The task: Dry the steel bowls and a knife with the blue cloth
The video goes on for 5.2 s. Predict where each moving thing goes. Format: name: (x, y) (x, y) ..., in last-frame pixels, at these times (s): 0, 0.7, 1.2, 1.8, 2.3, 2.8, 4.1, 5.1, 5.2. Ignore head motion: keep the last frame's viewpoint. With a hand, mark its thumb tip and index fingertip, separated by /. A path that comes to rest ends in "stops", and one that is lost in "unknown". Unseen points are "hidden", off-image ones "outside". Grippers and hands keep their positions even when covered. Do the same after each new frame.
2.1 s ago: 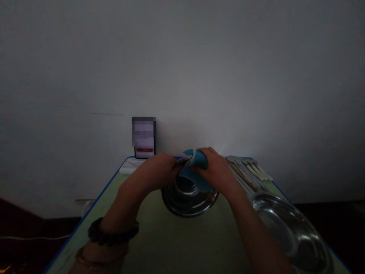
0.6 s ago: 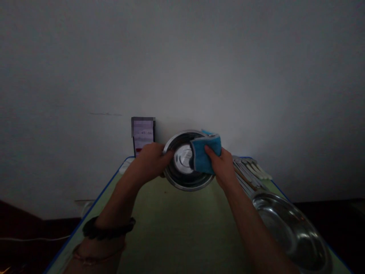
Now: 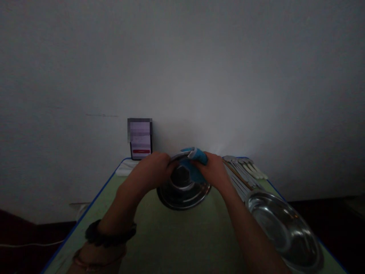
small steel bowl: (184, 181) (185, 185) (189, 149) (185, 171) (193, 147) (188, 153) (181, 164) (190, 157) (188, 162)
blue cloth: (195, 164) (194, 165) (202, 154) (197, 155) (201, 157) (207, 155) (200, 157) (206, 156) (202, 158)
left hand: (178, 162)/(168, 173) (179, 164)/(170, 174) (173, 148)/(169, 163) (176, 156)/(169, 168) (181, 152)/(180, 159) (179, 149)/(182, 134) (175, 145)/(178, 140) (174, 145)/(169, 141) (174, 151)/(169, 152)
right hand: (193, 161)/(196, 164) (194, 163)/(193, 165) (201, 150)/(200, 149) (196, 154)/(196, 157) (200, 153)/(200, 151) (204, 151)/(202, 149) (198, 155)/(194, 151) (211, 142)/(217, 145) (208, 144)/(215, 146)

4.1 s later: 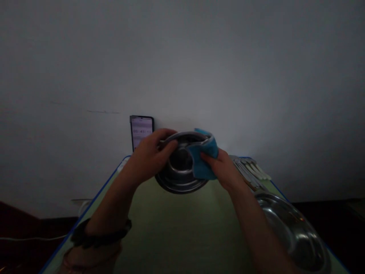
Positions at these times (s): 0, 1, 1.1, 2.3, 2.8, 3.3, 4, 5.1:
small steel bowl: (184, 162) (193, 155) (191, 161) (191, 151) (188, 184) (186, 157) (188, 192) (186, 171)
blue cloth: (204, 156) (209, 155) (205, 157) (209, 157) (207, 169) (206, 157) (203, 174) (204, 157)
left hand: (178, 143)/(181, 137) (176, 143)/(172, 139) (177, 150)/(172, 150) (175, 139)/(169, 152) (187, 162)/(177, 167) (176, 139)/(174, 148) (183, 171)/(182, 178) (183, 160)/(181, 164)
right hand: (201, 154)/(197, 149) (215, 140)/(221, 144) (212, 143)/(218, 145) (213, 142)/(217, 144) (202, 159)/(207, 154) (211, 143)/(215, 144) (195, 166)/(200, 161) (204, 155)/(200, 151)

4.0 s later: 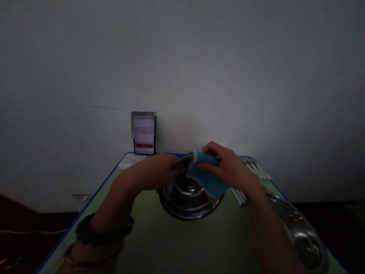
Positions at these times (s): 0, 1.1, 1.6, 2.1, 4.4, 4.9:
small steel bowl: (190, 190) (190, 169) (192, 165) (200, 133) (173, 149) (197, 157)
blue cloth: (206, 172) (207, 155) (206, 149) (209, 150) (218, 157) (205, 160)
left hand: (186, 169)/(184, 176) (187, 158)/(184, 162) (182, 157)/(184, 162) unknown
right hand: (199, 164)/(203, 159) (208, 154)/(203, 149) (207, 147)/(208, 148) (210, 143)/(208, 143) (228, 140)/(214, 128) unknown

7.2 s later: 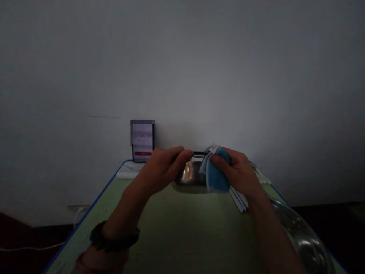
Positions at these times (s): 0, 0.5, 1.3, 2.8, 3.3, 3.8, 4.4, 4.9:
small steel bowl: (193, 172) (196, 153) (191, 179) (191, 156) (187, 145) (194, 147) (196, 155) (188, 173)
blue cloth: (215, 169) (229, 158) (213, 162) (211, 151) (202, 151) (204, 145) (217, 147) (194, 159)
left hand: (189, 155)/(179, 170) (166, 131)/(175, 146) (186, 145)/(186, 162) (175, 137)/(181, 154) (172, 139)/(187, 137) (186, 144)/(197, 144) (175, 140)/(187, 140) (186, 142)/(190, 163)
right hand: (211, 158)/(212, 167) (233, 138)/(220, 145) (212, 146)/(205, 154) (216, 146)/(209, 137) (196, 161)/(212, 139) (195, 157)/(201, 137) (221, 150)/(217, 138) (193, 160)/(193, 145)

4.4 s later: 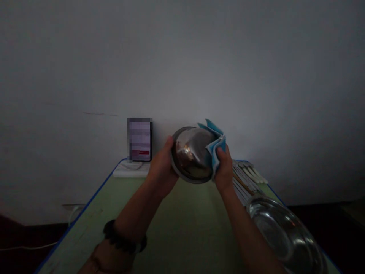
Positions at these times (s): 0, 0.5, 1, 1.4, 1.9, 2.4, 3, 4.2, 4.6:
small steel bowl: (194, 155) (185, 172) (179, 151) (187, 163) (183, 155) (197, 153) (188, 151) (184, 202) (191, 158)
blue cloth: (215, 147) (191, 158) (196, 150) (206, 149) (203, 149) (213, 145) (212, 155) (192, 178) (204, 161)
left hand: (173, 139)/(185, 139) (184, 141)/(187, 162) (162, 140)/(175, 138) (171, 140)/(180, 144) (162, 139)/(173, 142) (216, 171)/(215, 174) (196, 177)/(208, 167) (182, 175)/(183, 179) (180, 148)/(181, 148)
right hand: (218, 149)/(215, 138) (190, 159)/(191, 144) (190, 162)/(197, 141) (211, 148)/(204, 143) (206, 152)/(208, 141) (217, 145)/(204, 142) (206, 151)/(206, 150) (187, 173)/(186, 164) (204, 152)/(202, 154)

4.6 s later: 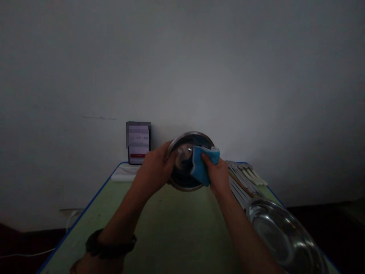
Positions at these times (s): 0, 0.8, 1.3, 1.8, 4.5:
small steel bowl: (190, 161) (184, 193) (192, 151) (179, 186) (197, 169)
blue cloth: (203, 164) (192, 173) (200, 164) (193, 173) (195, 156)
left hand: (179, 152)/(179, 151) (179, 175)/(177, 182) (181, 155)/(184, 165) (177, 169)/(166, 180) (182, 145)/(200, 151)
right hand: (202, 154)/(201, 157) (191, 171)/(190, 172) (202, 157)/(199, 159) (192, 169)/(188, 170) (180, 168)/(178, 153)

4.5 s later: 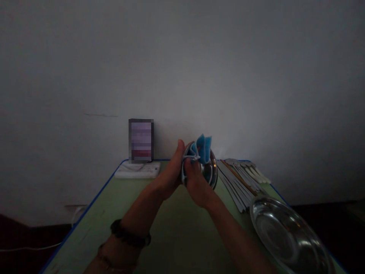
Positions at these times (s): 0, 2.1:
small steel bowl: (201, 166) (182, 147)
left hand: (186, 142)/(204, 148) (165, 135)/(170, 132)
right hand: (183, 165)/(181, 150) (194, 159)/(200, 154)

